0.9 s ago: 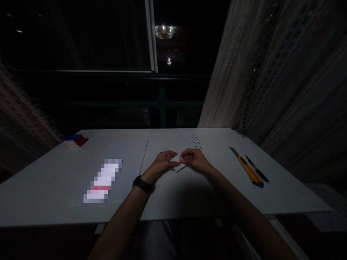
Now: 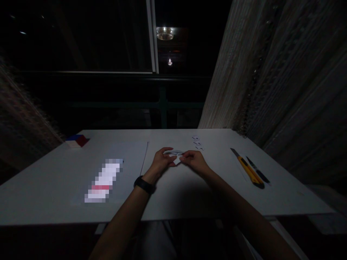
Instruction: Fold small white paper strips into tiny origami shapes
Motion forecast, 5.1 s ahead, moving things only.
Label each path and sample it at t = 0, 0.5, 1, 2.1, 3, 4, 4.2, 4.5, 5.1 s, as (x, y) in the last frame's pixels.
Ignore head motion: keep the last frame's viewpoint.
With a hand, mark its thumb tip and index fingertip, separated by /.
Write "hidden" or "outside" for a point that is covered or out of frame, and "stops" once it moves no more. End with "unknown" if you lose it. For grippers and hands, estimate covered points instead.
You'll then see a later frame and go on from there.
small folded white origami paper: (176, 157) (176, 152) (177, 155) (180, 166) (181, 163) (180, 162) stops
left hand: (178, 157)/(173, 149) (174, 152)/(174, 157) (174, 153)/(177, 152) (179, 158)/(181, 158) (179, 157)/(180, 157) (178, 155)/(178, 153) (178, 156)/(178, 153) (178, 155)/(178, 154) (177, 155)/(178, 157)
right hand: (180, 159)/(183, 159) (178, 159)/(182, 156) (183, 157)/(182, 149) (180, 169)/(177, 163) (178, 164)/(177, 163) (177, 166)/(178, 164) (177, 167)/(179, 164) (178, 168)/(178, 160) (184, 163)/(179, 154)

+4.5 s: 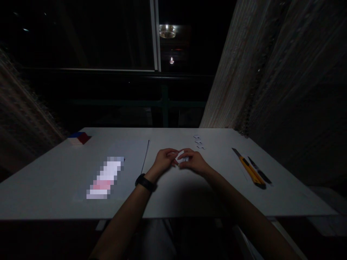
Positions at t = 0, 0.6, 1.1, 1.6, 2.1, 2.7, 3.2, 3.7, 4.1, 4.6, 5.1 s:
right hand: (179, 167)/(179, 159) (185, 162)/(181, 154) (182, 167)/(179, 161) (180, 162)/(180, 161) (180, 161)/(181, 158) (181, 159)/(183, 157) (180, 160)/(183, 154) (180, 158)/(180, 152) stops

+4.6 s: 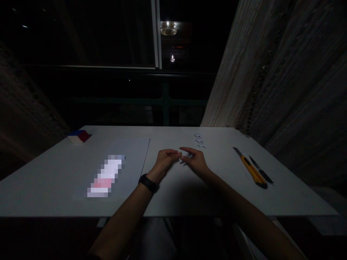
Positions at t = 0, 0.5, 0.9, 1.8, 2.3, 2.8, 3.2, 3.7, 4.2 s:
right hand: (181, 157)/(180, 149) (181, 157)/(180, 150) (180, 161)/(181, 144) (181, 159)/(181, 144) (186, 154)/(186, 140) (183, 157)/(186, 144) (180, 161)/(182, 145) stops

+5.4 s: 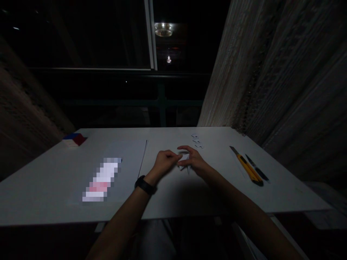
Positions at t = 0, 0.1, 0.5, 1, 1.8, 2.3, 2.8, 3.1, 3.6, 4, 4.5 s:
small folded white origami paper: (184, 160) (184, 160) (184, 161) (179, 159) (182, 162) (180, 161) (179, 158) (180, 160) (179, 162) (178, 165) (179, 165)
left hand: (182, 156)/(179, 160) (181, 155)/(178, 160) (180, 155)/(178, 160) (177, 153)/(175, 158) (180, 156)/(179, 161) (178, 154)/(178, 156) (178, 154)/(178, 152) (179, 155)/(178, 154) (178, 155)/(178, 156) (179, 156)/(178, 158) (183, 158)/(181, 157)
right hand: (179, 165)/(179, 149) (178, 165)/(178, 150) (178, 165)/(178, 149) (183, 160)/(180, 149) (179, 161)/(180, 151) (181, 157)/(180, 152) (181, 154)/(179, 152) (180, 156)/(180, 153) (180, 157)/(179, 153) (179, 162)/(178, 152) (177, 165)/(176, 153)

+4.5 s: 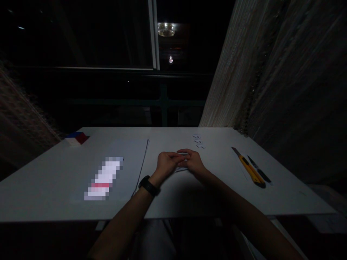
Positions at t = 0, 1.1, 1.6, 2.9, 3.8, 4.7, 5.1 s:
small folded white origami paper: (181, 165) (180, 154) (178, 154) (176, 155) (177, 160) (181, 162) (182, 161)
left hand: (184, 158)/(183, 157) (183, 155)/(179, 152) (180, 152)/(176, 156) (176, 151)/(175, 148) (179, 154)/(176, 152) (182, 158)/(179, 154) (182, 159)/(180, 153)
right hand: (178, 165)/(177, 153) (184, 152)/(187, 145) (181, 156)/(184, 149) (182, 159)/(180, 150) (179, 157)/(180, 157) (181, 155)/(184, 155) (181, 154)/(182, 154)

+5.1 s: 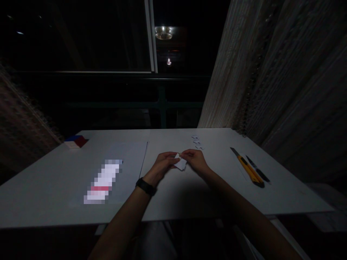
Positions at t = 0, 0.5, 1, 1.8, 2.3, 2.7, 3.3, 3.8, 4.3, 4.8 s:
small folded white origami paper: (181, 162) (180, 163) (181, 164) (179, 165) (179, 165) (179, 165) (179, 168) stops
right hand: (180, 155)/(181, 156) (179, 155)/(182, 156) (179, 156)/(182, 155) (178, 158)/(182, 156) (177, 163)/(181, 155) (178, 164)/(182, 156) (179, 167)/(182, 158) (180, 168)/(182, 158) (180, 166)/(182, 158) (180, 164)/(182, 155)

